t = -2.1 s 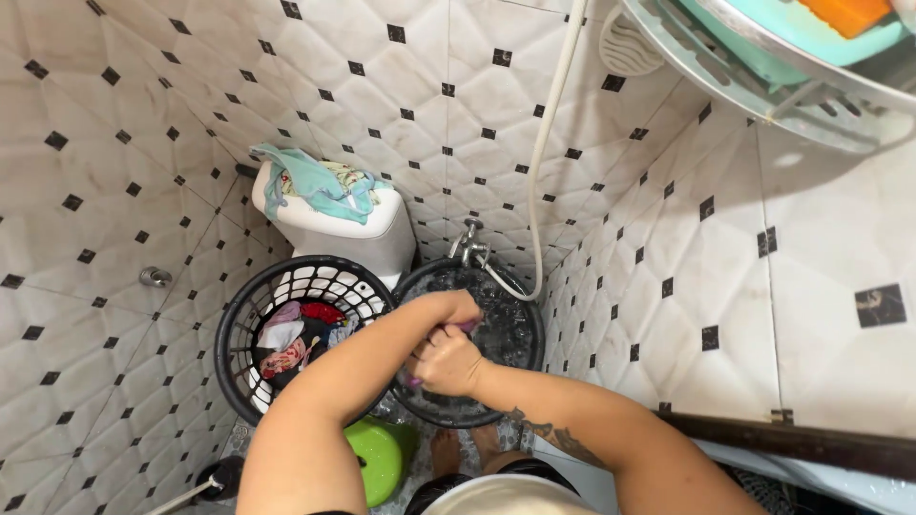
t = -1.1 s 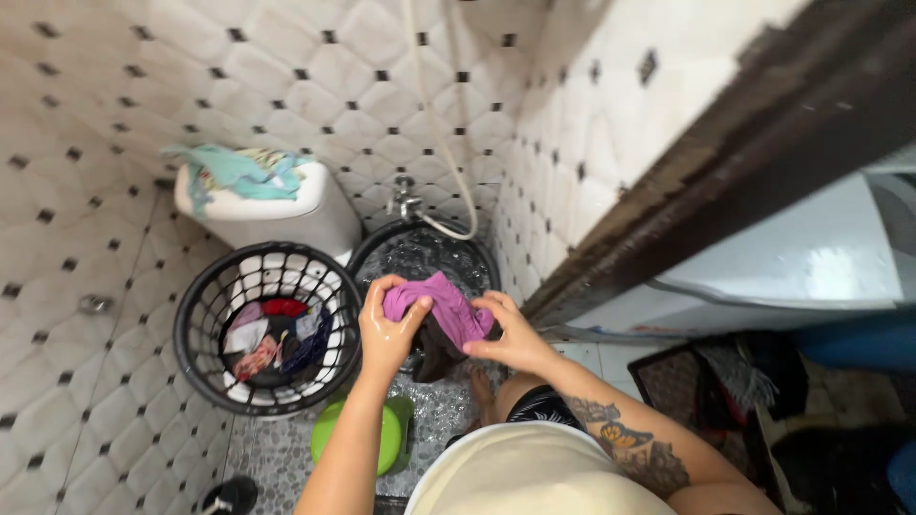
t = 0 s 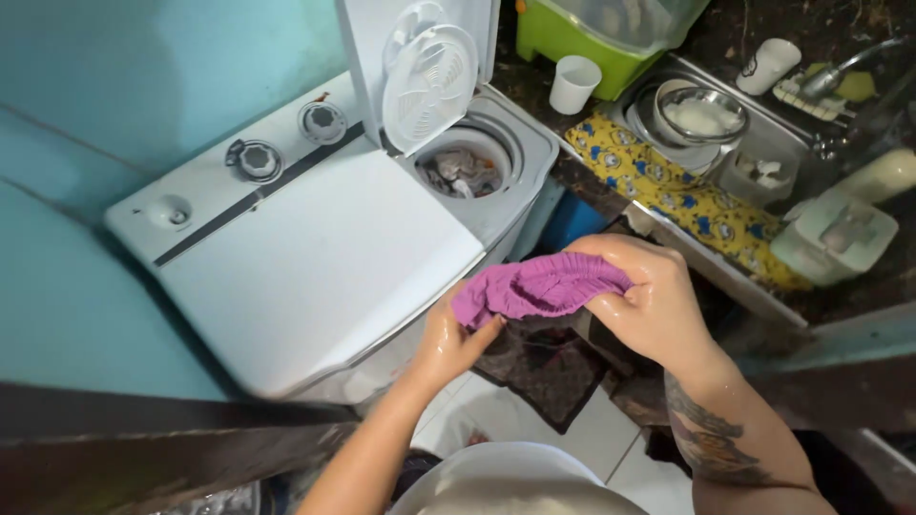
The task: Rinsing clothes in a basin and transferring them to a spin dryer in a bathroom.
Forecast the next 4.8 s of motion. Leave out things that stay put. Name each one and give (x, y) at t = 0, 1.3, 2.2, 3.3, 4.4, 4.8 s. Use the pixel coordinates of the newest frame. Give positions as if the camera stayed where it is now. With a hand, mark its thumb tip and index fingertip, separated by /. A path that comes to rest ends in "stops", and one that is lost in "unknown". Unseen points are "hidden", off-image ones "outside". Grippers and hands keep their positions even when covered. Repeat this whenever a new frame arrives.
pink-purple garment: (537, 286) (482, 215) hidden hidden hidden hidden
navy blue garment: outside outside outside outside (210, 458) hidden
dark brown garment: hidden hidden hidden hidden (158, 489) (242, 444)
left hand: (501, 322)/(493, 284) (457, 166)/(450, 149) (401, 421)/(354, 434) outside outside outside
right hand: (586, 285)/(570, 250) (476, 225)/(434, 220) (411, 379)/(334, 376) outside (177, 480)/(181, 446) (275, 476)/(266, 462)

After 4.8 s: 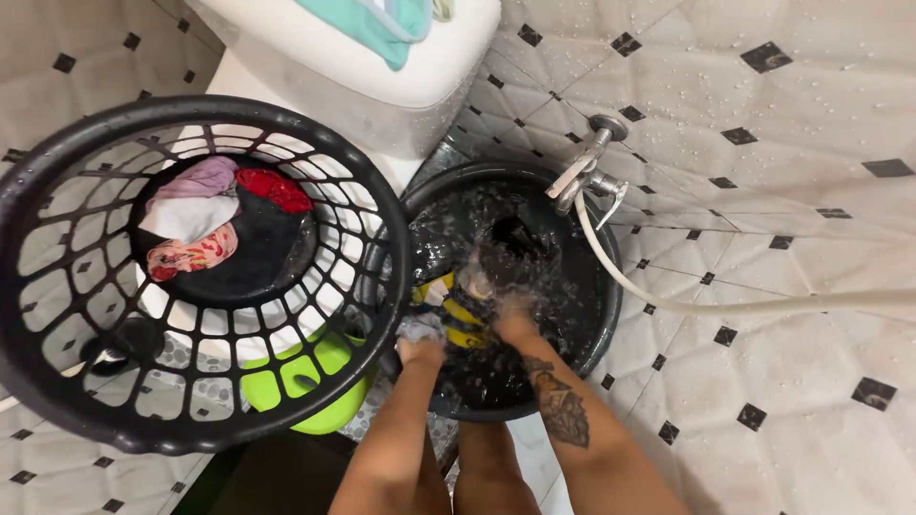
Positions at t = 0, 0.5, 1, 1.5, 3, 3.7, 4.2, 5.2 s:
light grey patterned garment: (421, 330) (521, 368) (532, 288) (511, 314) (665, 388) (486, 346) (542, 315) (495, 295)
dark blue garment with yellow trim: (455, 318) (455, 318) (455, 318) (455, 318) (455, 318) (455, 318) (455, 318) (410, 329)
navy blue garment: hidden hidden hidden hidden (542, 332) (483, 278) hidden hidden
left hand: (436, 339)/(433, 328) (480, 399)/(475, 373) (496, 270)/(489, 264) (488, 314)/(485, 307) (536, 346)/(521, 320) (466, 316)/(459, 290) (488, 340)/(488, 314) (444, 358)/(442, 355)
right hand: (498, 318)/(501, 293) (567, 437)/(585, 432) (498, 307)/(500, 295) (541, 321)/(545, 310) (694, 438)/(721, 420) (531, 295)/(533, 280) (566, 347)/(572, 335) (485, 333)/(494, 307)

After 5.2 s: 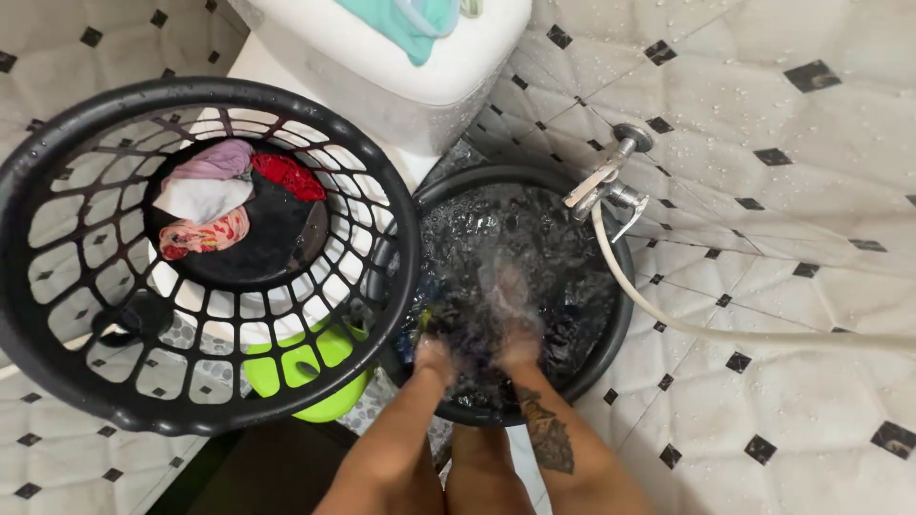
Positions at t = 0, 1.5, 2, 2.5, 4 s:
light grey patterned garment: (508, 300) (515, 281) (537, 269) hidden (568, 477)
dark blue garment with yellow trim: (422, 329) hidden (536, 313) (481, 280) hidden
left hand: (453, 361)/(451, 357) (510, 293)/(501, 300) (587, 443)/(581, 377) (464, 362)/(450, 325) (637, 325)/(635, 351)
right hand: (495, 338)/(507, 313) (541, 301)/(535, 293) (545, 323)/(556, 300) (487, 274)/(493, 265) outside

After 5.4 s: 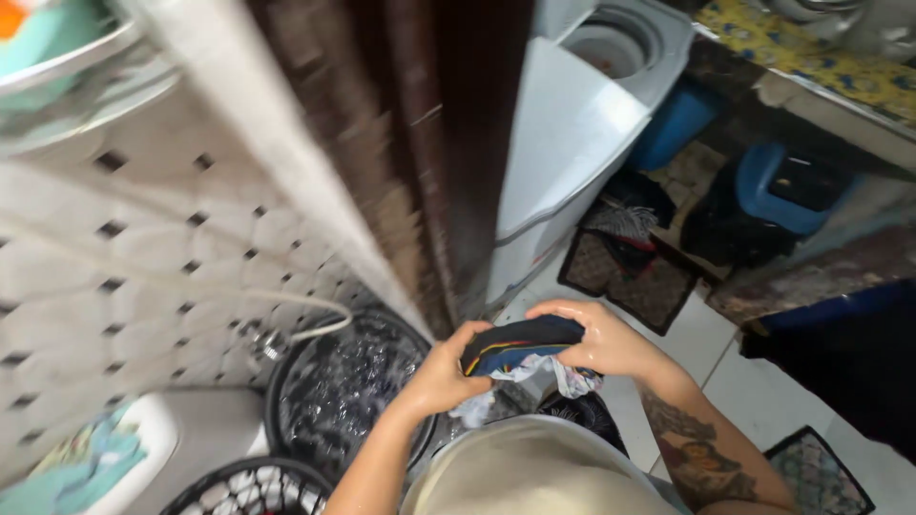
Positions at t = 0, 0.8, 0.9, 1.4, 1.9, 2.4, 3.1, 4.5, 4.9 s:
light grey patterned garment: (551, 378) (687, 109) (666, 69) hidden hidden hidden hidden hidden hidden
dark blue garment with yellow trim: (518, 343) (689, 74) (669, 35) (584, 37) (531, 103) (540, 102) hidden hidden hidden
dark brown garment: hidden hidden hidden hidden hidden hidden hidden (324, 430) (342, 392)
left hand: (487, 379)/(490, 331) (678, 85)/(668, 50) (658, 49)/(649, 15) (581, 40)/(570, 19) (554, 119)/(523, 104) (595, 54)/(577, 47) (663, 286)/(630, 285) (340, 439)/(317, 435) (334, 422)/(325, 421)
right hand: (562, 357)/(530, 322) (696, 101)/(710, 57) (676, 64)/(694, 23) (588, 55)/(584, 27) (577, 111)/(538, 105) (564, 102)/(545, 98) (627, 259)/(602, 272) (321, 440)/(317, 425) (365, 366)/(364, 359)

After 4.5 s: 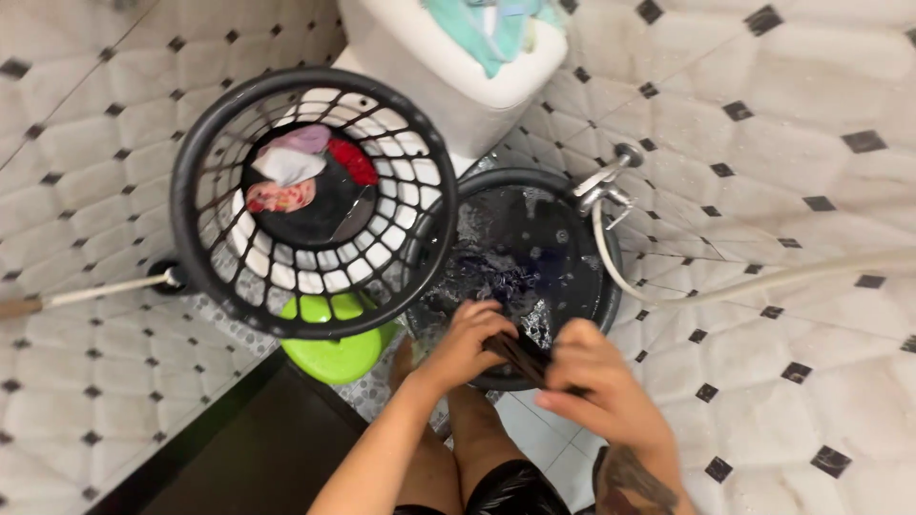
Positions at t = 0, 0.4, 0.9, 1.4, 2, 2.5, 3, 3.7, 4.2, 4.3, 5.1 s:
navy blue garment: (508, 267) (508, 267) (507, 284) (465, 318) (496, 267) (475, 291) (626, 379) (515, 292) (648, 364) (608, 328) (720, 361)
dark brown garment: (527, 358) (542, 314) (506, 333) (576, 359) (545, 274) (519, 308) (596, 318) (615, 321) (629, 323) (631, 327) (649, 382)
left hand: (499, 350)/(504, 318) (504, 306)/(502, 292) (493, 279)/(490, 268) (470, 343)/(464, 339) (517, 287)/(501, 265) (477, 320)/(460, 309) (678, 448)/(700, 386) (489, 375)/(485, 333) (568, 311)/(562, 271) (612, 341)/(606, 295) (670, 309)/(674, 284)
right hand: (534, 396)/(552, 383) (581, 349)/(587, 342) (495, 322)/(500, 315) (599, 400)/(601, 391) (542, 300)/(561, 280) (507, 319)/(512, 313) (588, 410)/(626, 368) (518, 300)/(520, 284) (747, 442)/(764, 415) (663, 372)/(651, 351) (846, 352)/(782, 313)

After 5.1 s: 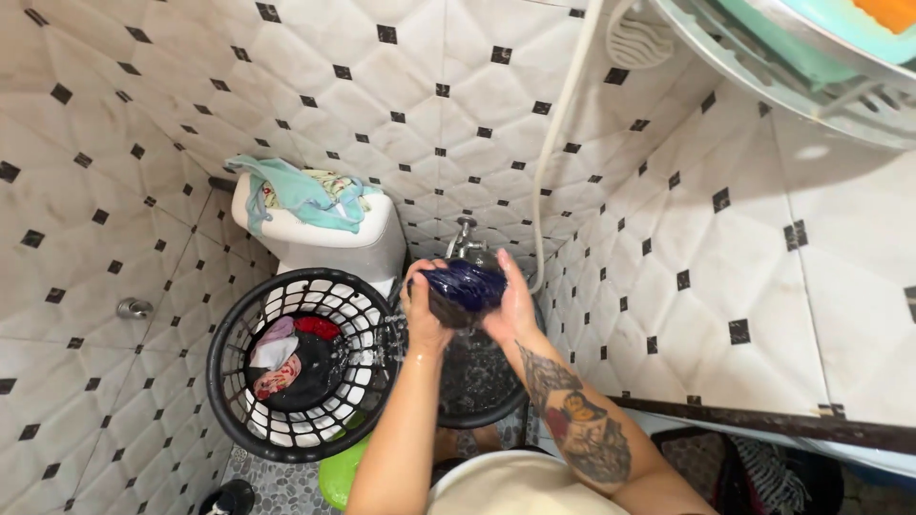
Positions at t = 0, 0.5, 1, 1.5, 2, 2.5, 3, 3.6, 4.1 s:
navy blue garment: (467, 283) (422, 394) (466, 295) (633, 463) outside outside outside (833, 350) outside
dark brown garment: (452, 310) (446, 310) (440, 309) (658, 440) outside outside outside hidden hidden
left hand: (427, 276)/(439, 267) (466, 325)/(469, 337) (414, 244)/(441, 265) (666, 484)/(654, 458) outside outside outside (811, 358)/(797, 358) outside
right hand: (504, 250)/(477, 252) (410, 396)/(422, 386) (490, 334)/(499, 315) (615, 503)/(643, 457) outside outside outside (840, 386)/(828, 380) outside

